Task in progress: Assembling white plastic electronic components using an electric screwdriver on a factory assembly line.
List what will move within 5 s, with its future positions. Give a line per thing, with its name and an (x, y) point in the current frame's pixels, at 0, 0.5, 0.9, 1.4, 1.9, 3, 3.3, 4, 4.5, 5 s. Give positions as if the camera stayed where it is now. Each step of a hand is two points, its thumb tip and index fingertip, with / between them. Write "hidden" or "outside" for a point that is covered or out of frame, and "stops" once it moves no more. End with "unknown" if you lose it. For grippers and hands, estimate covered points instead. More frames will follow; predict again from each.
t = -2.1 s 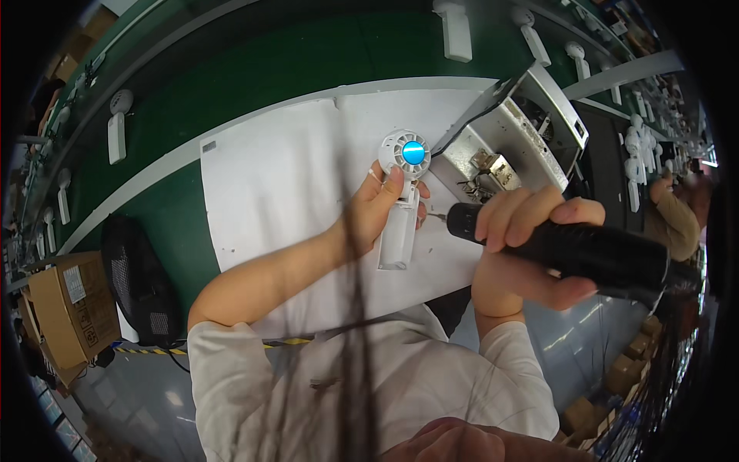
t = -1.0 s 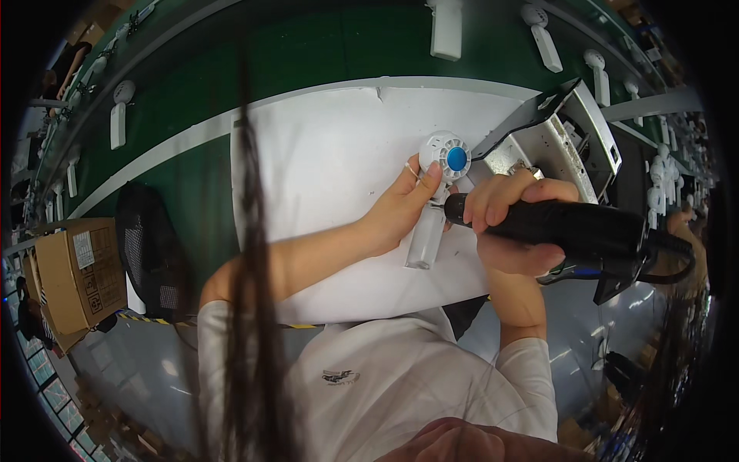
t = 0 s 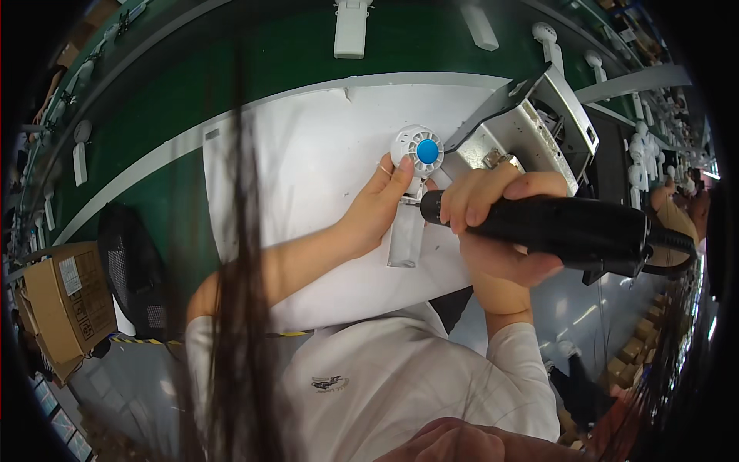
black electric screwdriver: (543, 225) (506, 178) (562, 176) (580, 202) (632, 209) (536, 145) (565, 145) (544, 149) (528, 137) (594, 174)
white handheld fan: (411, 194) (433, 157) (356, 77) (264, 23) (262, 13) stops
white handheld fan: (351, 27) (351, 27) (351, 27) (351, 27) (291, 21) (410, 173) (410, 170) (426, 165) (428, 165) (169, 14)
left hand: (405, 156)/(419, 160) (420, 152)/(430, 152) (376, 83)/(327, 49) (284, 3)/outside (297, 3)/(297, 1) (408, 135)/(425, 143) (418, 138)/(426, 146) (416, 121)/(437, 137) (424, 132)/(438, 149) (208, 22)/(184, 17)
right hand: (559, 300)/(520, 186) (530, 217)/(491, 144) (620, 205)/(578, 143) (592, 249)/(556, 165) (649, 260)/(620, 169) (566, 196)/(495, 122) (607, 207)/(540, 121) (558, 213)/(516, 122) (544, 193)/(490, 119) (601, 185)/(584, 139)

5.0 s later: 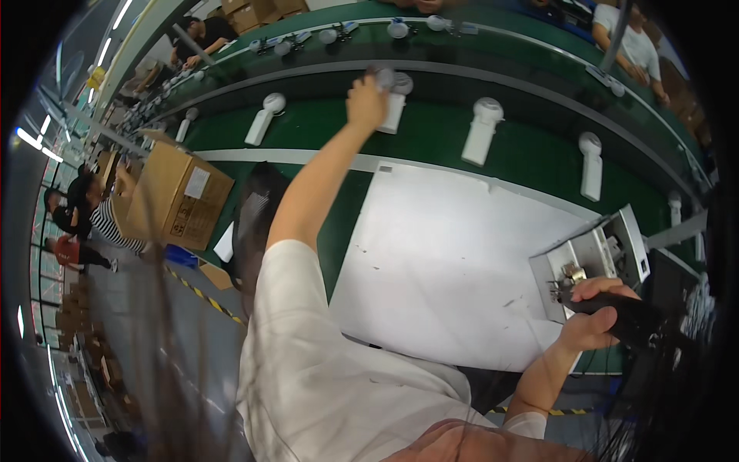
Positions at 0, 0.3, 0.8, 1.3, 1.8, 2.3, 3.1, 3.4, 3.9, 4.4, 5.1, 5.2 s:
black electric screwdriver: (614, 314) (614, 318) (606, 339) (588, 301) (602, 325) (613, 327) (582, 299) (580, 286) (620, 311) (580, 280) (618, 290) (622, 308)
white handheld fan: (395, 102) (379, 91) (489, 209) (508, 272) (488, 126) (393, 121) stops
white handheld fan: (379, 83) (346, 119) stops
white handheld fan: (482, 129) (482, 129) (482, 129) (482, 129) (482, 129) (386, 96) (514, 256) (513, 256) (520, 254) (518, 251) (536, 201) (520, 155)
left hand: (388, 90)/(371, 73) (405, 97)/(388, 69) (505, 207)/(496, 186) (515, 251)/(519, 252) (484, 133)/(473, 96) (379, 94)/(360, 82) (513, 246)/(520, 258) (514, 247)/(519, 256) (516, 247)/(526, 256) (512, 241)/(522, 257) (522, 203)/(510, 177) (512, 150)/(496, 118)
right hand: (611, 320)/(620, 288) (620, 347)/(611, 291) (615, 392)/(625, 319) (584, 351)/(587, 282) (619, 382)/(619, 310) (622, 383)/(622, 309) (585, 352)/(589, 279) (581, 329)/(573, 264) (622, 330)/(633, 284) (577, 327)/(578, 259) (623, 332)/(624, 269) (617, 342)/(633, 283)

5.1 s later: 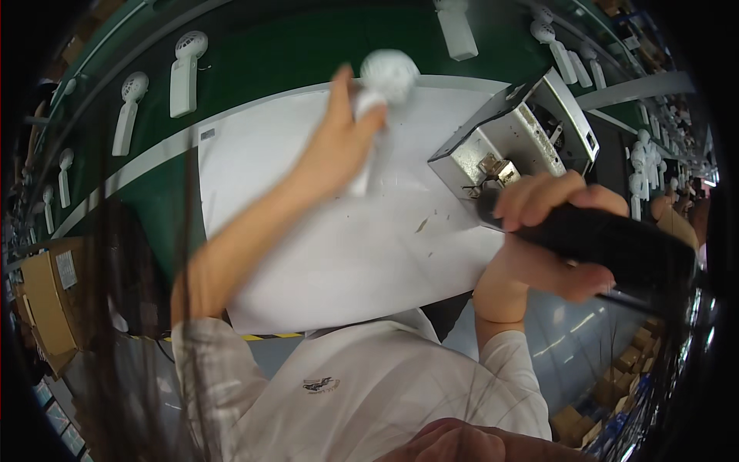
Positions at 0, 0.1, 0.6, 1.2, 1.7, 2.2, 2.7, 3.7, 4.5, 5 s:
black electric screwdriver: (589, 236) (596, 258) (587, 248) (540, 230) (521, 204) (590, 226) (521, 189) (590, 206) (560, 211) (521, 177)
white handheld fan: (376, 113) (333, 40) (144, 85) stops
white handheld fan: (186, 73) (186, 73) (159, 72) (405, 189) (399, 190) (405, 183) (402, 181) (207, 53) (160, 85) (160, 85)
white handheld fan: (456, 28) (456, 28) (456, 28) (456, 28) (456, 28) (456, 28) (456, 28) (456, 28) (456, 157) (430, 156)
left hand: (380, 104)/(353, 73) (347, 38)/(314, 9) (162, 52)/(157, 56) (401, 157)/(413, 159) (398, 156)/(412, 163) (399, 153)/(418, 161) (396, 149)/(414, 163) (211, 48)/(195, 29) (417, 141)/(428, 156) (421, 140)/(427, 156)
right hand: (604, 316)/(591, 192) (595, 323)/(607, 209) (618, 310)/(589, 214) (569, 301)/(541, 192) (529, 267)/(476, 168) (601, 277)/(585, 179) (523, 258)/(494, 151) (596, 248)/(566, 176) (588, 272)/(559, 182) (543, 220)/(512, 151)

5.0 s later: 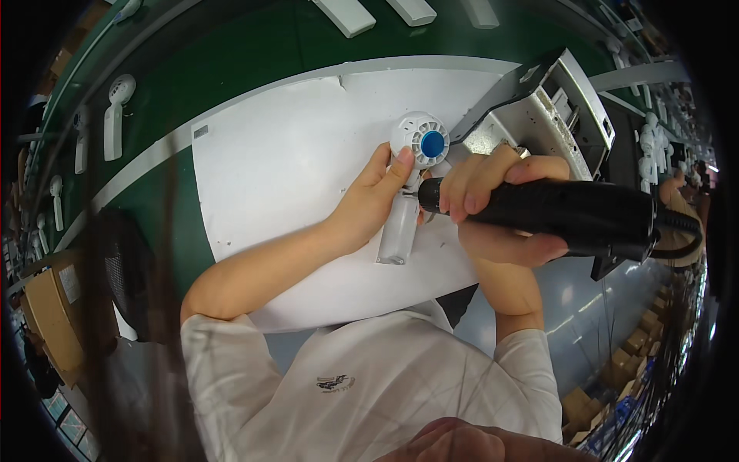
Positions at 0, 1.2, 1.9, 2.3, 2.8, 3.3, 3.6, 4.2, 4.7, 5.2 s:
black electric screwdriver: (543, 209) (545, 191) (579, 207) (578, 225) (579, 219) (580, 210) (575, 209) (577, 208) (575, 202) (580, 208)
white handheld fan: (408, 187) (426, 174) (230, 22) (172, 30) stops
white handheld fan: (344, 14) (344, 14) (344, 14) (344, 14) (344, 14) (344, 14) (344, 14) (160, 74) (172, 113) (190, 201)
white plastic fan handle: (411, 10) (411, 10) (411, 10) (411, 10) outside outside stops
left hand: (407, 146)/(418, 163) (407, 135)/(429, 151) (239, 34)/(209, 24) (296, 28)/(273, 10) outside (218, 11)/outside outside (173, 74)/(135, 78) (172, 92)/(192, 75) (201, 157)/(152, 156)
right hand: (567, 274)/(531, 168) (550, 260)/(519, 150) (614, 267)/(587, 179) (580, 282)/(574, 191) (560, 269)/(568, 196) (565, 255)/(564, 185) (561, 246)/(557, 184) (597, 254)/(568, 185) (596, 234)/(557, 173) (604, 247)/(565, 179)

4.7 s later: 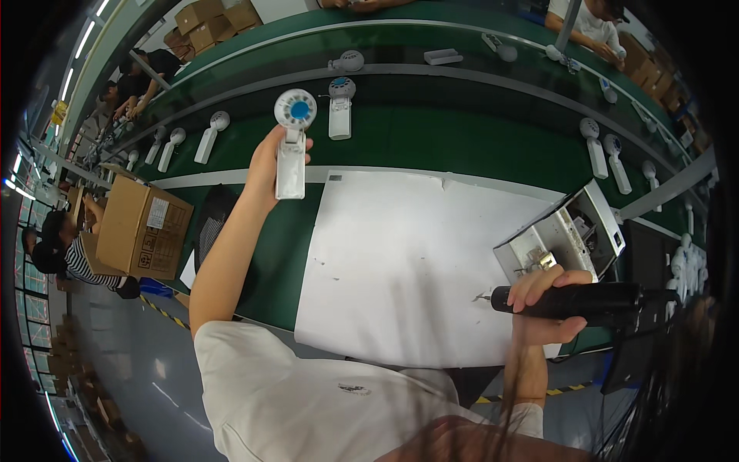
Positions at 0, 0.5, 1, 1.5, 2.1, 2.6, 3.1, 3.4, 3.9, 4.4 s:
black electric screwdriver: (572, 301) (575, 307) (615, 326) (604, 293) (556, 275) (559, 259) (588, 272) (560, 263) (554, 246) (603, 263)
white handheld fan: (293, 142) (270, 213) (415, 228) (481, 273) (483, 268) (487, 264) (493, 254) (494, 251) (494, 246) (404, 116)
left hand: (286, 129)/(304, 125) (285, 193)/(248, 169) (399, 192)/(414, 200) (481, 249)/(490, 253) (485, 247)/(497, 247) (488, 250)/(499, 245) (483, 241)/(495, 247) (483, 238)/(498, 251) (482, 240)/(499, 255) (399, 112)/(389, 90)
right hand: (586, 329)/(561, 278) (593, 342)/(567, 283) (625, 373)/(622, 296) (582, 301)/(599, 256) (574, 325)/(557, 256) (551, 295)/(533, 243) (608, 313)/(589, 251) (565, 304)/(550, 244) (555, 276)/(527, 229) (581, 273)/(592, 241)

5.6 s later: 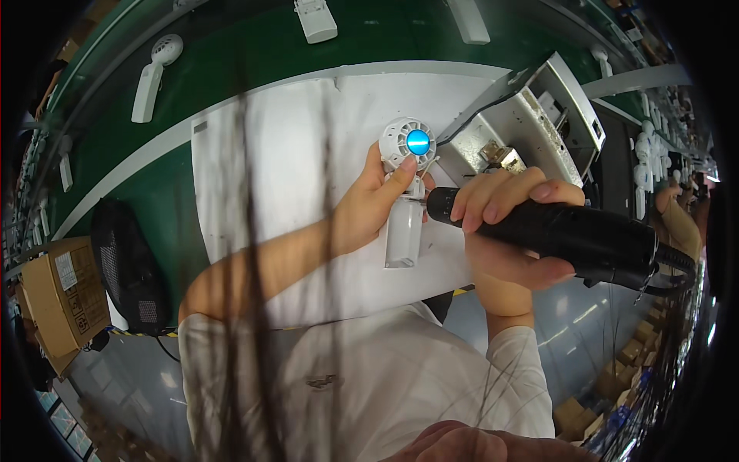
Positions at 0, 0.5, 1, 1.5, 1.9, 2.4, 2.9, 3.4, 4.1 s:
black electric screwdriver: (548, 231) (537, 226) (532, 220) (529, 215) (597, 233) (548, 238) (523, 186) (600, 236) (584, 225)
white handheld fan: (406, 191) (400, 188) (400, 189) (401, 192) (403, 194) (403, 192) (401, 190) (186, 23) (163, 59)
white handheld fan: (468, 20) (468, 20) (468, 20) (468, 20) (468, 20) (468, 20) (468, 20) (468, 20) (303, 33)
left hand: (410, 156)/(412, 148) (414, 156)/(414, 146) (413, 156)/(410, 142) (411, 155)/(412, 144) (410, 158)/(411, 145) (404, 149)/(414, 142) (402, 149)/(418, 136) (226, 9)/outside (333, 8)/(318, 10)
right hand: (558, 308)/(546, 186) (543, 302)/(536, 185) (509, 265)/(504, 180) (533, 284)/(497, 170) (622, 313)/(599, 187) (567, 330)/(537, 192) (551, 254)/(476, 153) (600, 271)/(590, 181) (600, 278)/(610, 183)

